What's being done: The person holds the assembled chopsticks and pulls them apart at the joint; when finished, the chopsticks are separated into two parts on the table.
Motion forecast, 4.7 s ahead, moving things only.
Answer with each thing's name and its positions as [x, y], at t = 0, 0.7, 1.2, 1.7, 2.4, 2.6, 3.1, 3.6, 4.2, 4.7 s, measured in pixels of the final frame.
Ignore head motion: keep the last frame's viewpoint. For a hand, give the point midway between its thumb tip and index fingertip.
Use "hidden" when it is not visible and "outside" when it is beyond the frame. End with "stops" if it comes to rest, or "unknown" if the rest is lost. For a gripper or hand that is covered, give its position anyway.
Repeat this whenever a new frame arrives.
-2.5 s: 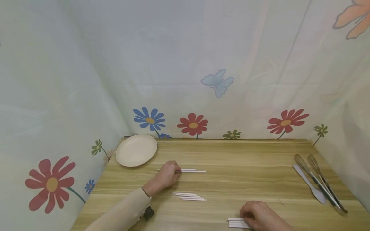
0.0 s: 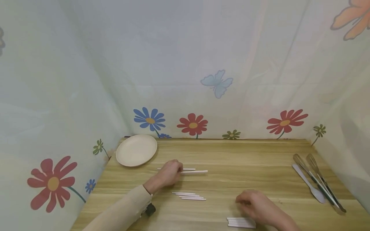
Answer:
white chopstick handle half: [196, 172] [200, 169] [204, 169] [209, 171] [213, 174] [213, 174] [215, 176] [246, 168] [241, 171] [241, 175]
white chopstick tip half: [177, 173] [181, 170] [185, 170] [189, 171] [193, 173] [193, 173] [193, 175] [176, 167] [181, 169] [186, 172]
left hand: [177, 171] [181, 168] [184, 169] [188, 170] [191, 172] [192, 173] [193, 174] [176, 165] [183, 168] [183, 170]
right hand: [233, 203] [225, 187] [219, 178] [216, 173] [213, 172] [213, 172] [214, 175] [243, 167] [239, 170] [238, 174]

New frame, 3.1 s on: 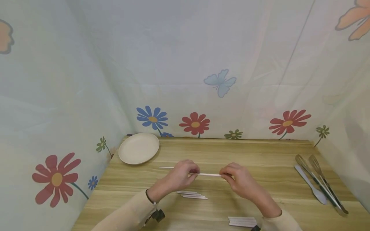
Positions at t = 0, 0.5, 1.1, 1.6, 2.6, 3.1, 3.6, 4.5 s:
white chopstick handle half: [217, 175] [248, 167] [243, 171] [243, 174] [243, 185] [242, 191] [242, 196] [242, 204]
white chopstick tip half: [195, 174] [178, 166] [182, 168] [188, 170] [186, 179] [186, 181] [184, 184] [184, 187]
left hand: [195, 172] [178, 164] [185, 167] [185, 169] [184, 177] [183, 179] [182, 182] [181, 184]
right hand: [216, 174] [245, 166] [241, 170] [240, 173] [240, 184] [239, 190] [239, 195] [239, 202]

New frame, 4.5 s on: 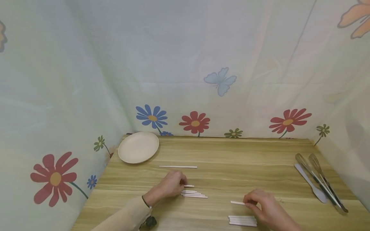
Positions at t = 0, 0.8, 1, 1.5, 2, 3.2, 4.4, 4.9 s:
white chopstick handle half: [243, 203] [244, 206] [243, 206] [244, 206] [245, 207] [244, 211] [243, 214] [243, 215]
left hand: [181, 184] [180, 185] [180, 185] [181, 186] [181, 186] [181, 177] [174, 167] [173, 165]
right hand: [239, 202] [240, 204] [240, 204] [240, 205] [241, 205] [241, 209] stops

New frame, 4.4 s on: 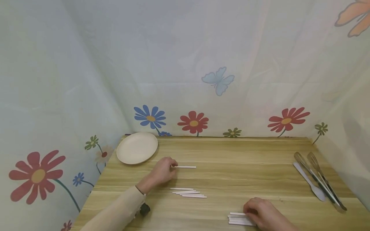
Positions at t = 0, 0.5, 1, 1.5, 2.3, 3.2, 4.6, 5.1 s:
white chopstick handle half: [186, 167] [185, 167] [185, 167] [185, 167] [185, 167] [185, 167] [195, 166] [202, 167]
white chopstick tip half: [168, 167] [168, 166] [168, 167] [168, 167] [168, 167] [168, 168] [177, 166] [183, 167]
left hand: [173, 167] [172, 165] [171, 165] [170, 166] [170, 166] [170, 166] [178, 165] [184, 165]
right hand: [239, 211] [239, 212] [238, 212] [238, 212] [238, 210] [239, 212] [225, 184] [220, 176]

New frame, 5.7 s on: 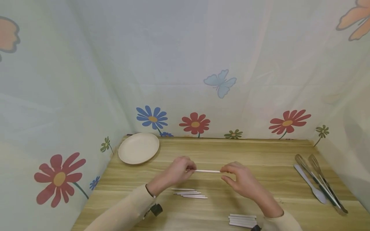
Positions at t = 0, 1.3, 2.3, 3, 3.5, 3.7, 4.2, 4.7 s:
white chopstick handle half: [211, 171] hidden [243, 181] [243, 188] [242, 194] [242, 196] [242, 200] [241, 204]
white chopstick tip half: [192, 170] hidden [184, 175] [184, 177] [184, 180] [183, 180] [183, 183] [183, 185]

